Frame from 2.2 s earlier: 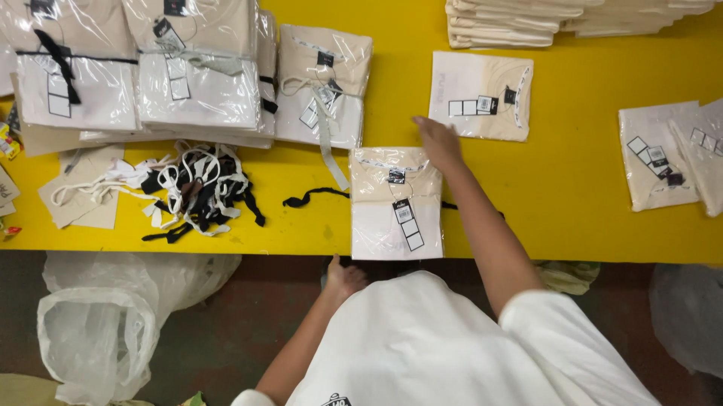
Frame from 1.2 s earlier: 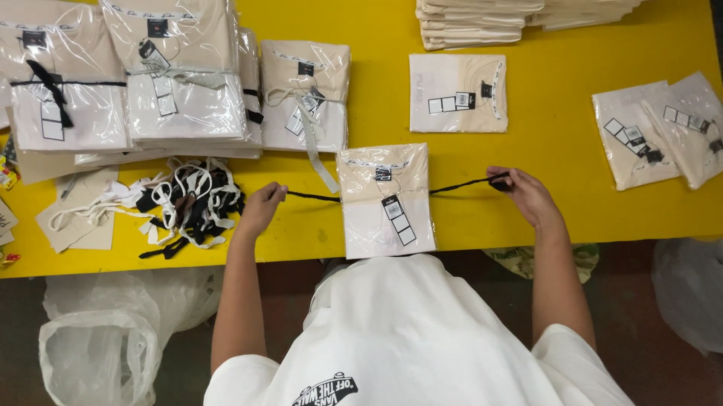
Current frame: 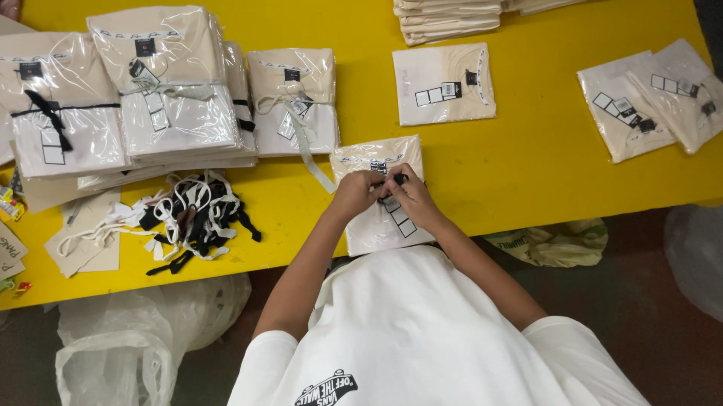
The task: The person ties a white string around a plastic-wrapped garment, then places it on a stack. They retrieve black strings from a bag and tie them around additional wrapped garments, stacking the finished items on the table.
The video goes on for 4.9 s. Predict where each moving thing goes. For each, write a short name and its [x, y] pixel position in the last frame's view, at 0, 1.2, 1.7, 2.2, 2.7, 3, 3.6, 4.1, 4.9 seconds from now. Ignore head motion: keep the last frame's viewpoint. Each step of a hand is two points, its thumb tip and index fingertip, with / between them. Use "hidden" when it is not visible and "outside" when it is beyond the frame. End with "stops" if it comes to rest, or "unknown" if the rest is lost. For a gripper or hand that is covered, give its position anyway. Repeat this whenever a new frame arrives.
black fabric string: [390, 185] [389, 196] [379, 196] [382, 203] [390, 196] [390, 186] [392, 189] [383, 192] [391, 180]
left hand: [388, 191]/[389, 182] [358, 193]/[351, 199] [379, 199]/[373, 199] [371, 204]/[362, 205] [379, 196]/[371, 197] stops
right hand: [390, 178]/[384, 193] [423, 186]/[427, 198] [382, 201]/[380, 193] [391, 202]/[402, 202] [389, 199]/[403, 204] [393, 190]/[400, 188] [403, 197]/[402, 198] [375, 194]/[375, 189] [386, 189]/[387, 181]

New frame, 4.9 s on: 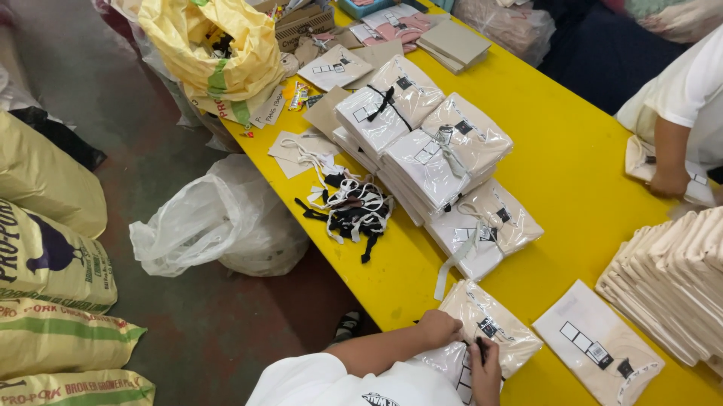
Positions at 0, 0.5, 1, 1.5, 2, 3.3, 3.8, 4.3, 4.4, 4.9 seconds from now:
black fabric string: [477, 344] [471, 355] [465, 346] [456, 333] [457, 337] [486, 338] [485, 337] [482, 335] [483, 336] [475, 334]
left hand: [463, 337]/[454, 332] [462, 337]/[453, 331] [462, 337]/[453, 331] [453, 333]/[451, 333] [456, 327]/[451, 329] [464, 338]/[472, 333] [463, 341]/[466, 335] [473, 332]/[467, 330] [468, 333]/[474, 332] [459, 339]/[458, 336]
right hand: [474, 345]/[478, 341] [467, 364]/[486, 370] [467, 353]/[466, 351] [460, 335]/[455, 333] [468, 344]/[461, 335] [473, 339]/[476, 337] [471, 337]/[473, 333] [471, 338]/[471, 332] [473, 337]/[475, 327] [467, 336]/[460, 333]

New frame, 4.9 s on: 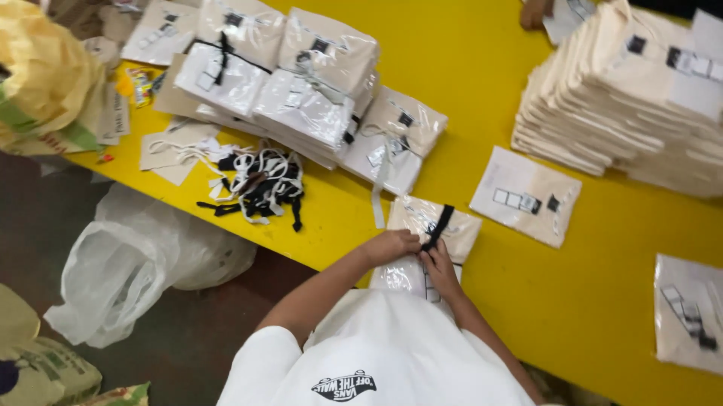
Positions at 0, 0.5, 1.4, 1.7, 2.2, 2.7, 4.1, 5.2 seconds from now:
black fabric string: [429, 245] [432, 251] [433, 252] [430, 262] [399, 256] [404, 251] [400, 120] [378, 121]
stack of wrapped cream shirts: [423, 249] [423, 249] [434, 247] [440, 243] [435, 240] [436, 231] [408, 119] [391, 126]
left hand: [417, 256]/[416, 254] [394, 237]/[393, 235] [390, 232]/[396, 229] [383, 224]/[398, 219] [387, 225]/[385, 199] [379, 209]/[386, 196] [309, 161]/[306, 171] [227, 97]/[232, 112]
right hand: [423, 251]/[417, 249] [435, 260]/[432, 260] [466, 247]/[470, 242] [452, 265]/[472, 240] [450, 264]/[468, 241] [448, 258]/[464, 236] [436, 112]/[439, 133] [409, 131]/[411, 140]

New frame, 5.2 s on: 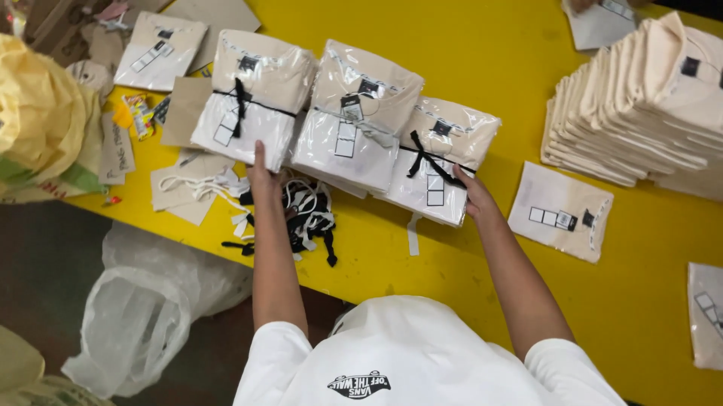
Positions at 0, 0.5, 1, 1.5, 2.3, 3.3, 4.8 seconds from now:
black fabric string: [423, 155] [423, 158] [425, 162] [443, 168] [498, 201] stops
stack of wrapped cream shirts: [438, 160] [437, 163] [440, 163] [457, 168] [502, 204] stops
shirt bundle with black tie: [255, 101] [267, 151] [401, 279] [313, 214] [289, 97] [286, 100] [295, 96]
shirt bundle with pale gray tie: [356, 116] [356, 116] [356, 116] [356, 116] [410, 219] [416, 236] [426, 151]
left hand: [259, 139]/[259, 149] [266, 219]/[262, 206] [365, 317]/[362, 301] [291, 272]/[295, 256] [308, 143]/[294, 157] [329, 158]/[311, 160] [275, 148]/[272, 157]
right hand: [451, 159]/[448, 164] [451, 166]/[452, 167] [460, 171]/[456, 167] [475, 172]/[476, 172] [440, 194]/[456, 197] [434, 227]/[458, 216] [472, 162]/[477, 164]

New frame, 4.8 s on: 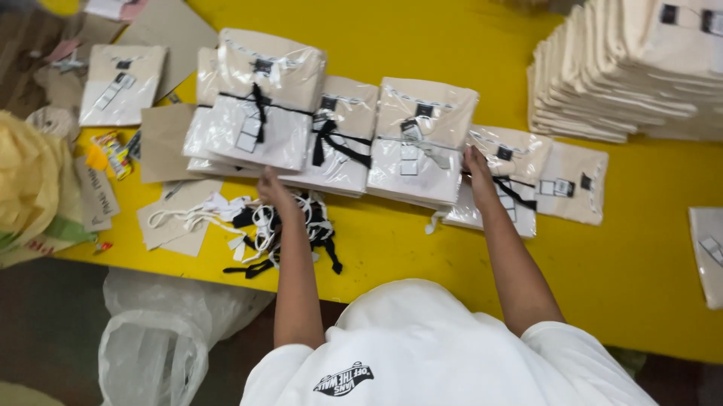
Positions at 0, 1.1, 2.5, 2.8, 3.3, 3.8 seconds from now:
single folded cream shirt: [565, 182] [609, 191] [60, 110] [78, 119] hidden hidden
left hand: [265, 163]/[264, 173] [441, 303]/[434, 281] [81, 137]/[83, 147] [156, 267]/[132, 264] [222, 337]/[176, 339] [147, 367]/[134, 359]
right hand: [468, 145]/[472, 145] [632, 202]/[630, 194] [378, 281]/[378, 272] [381, 274]/[382, 269] [280, 280]/[277, 278] [255, 276]/[247, 268]

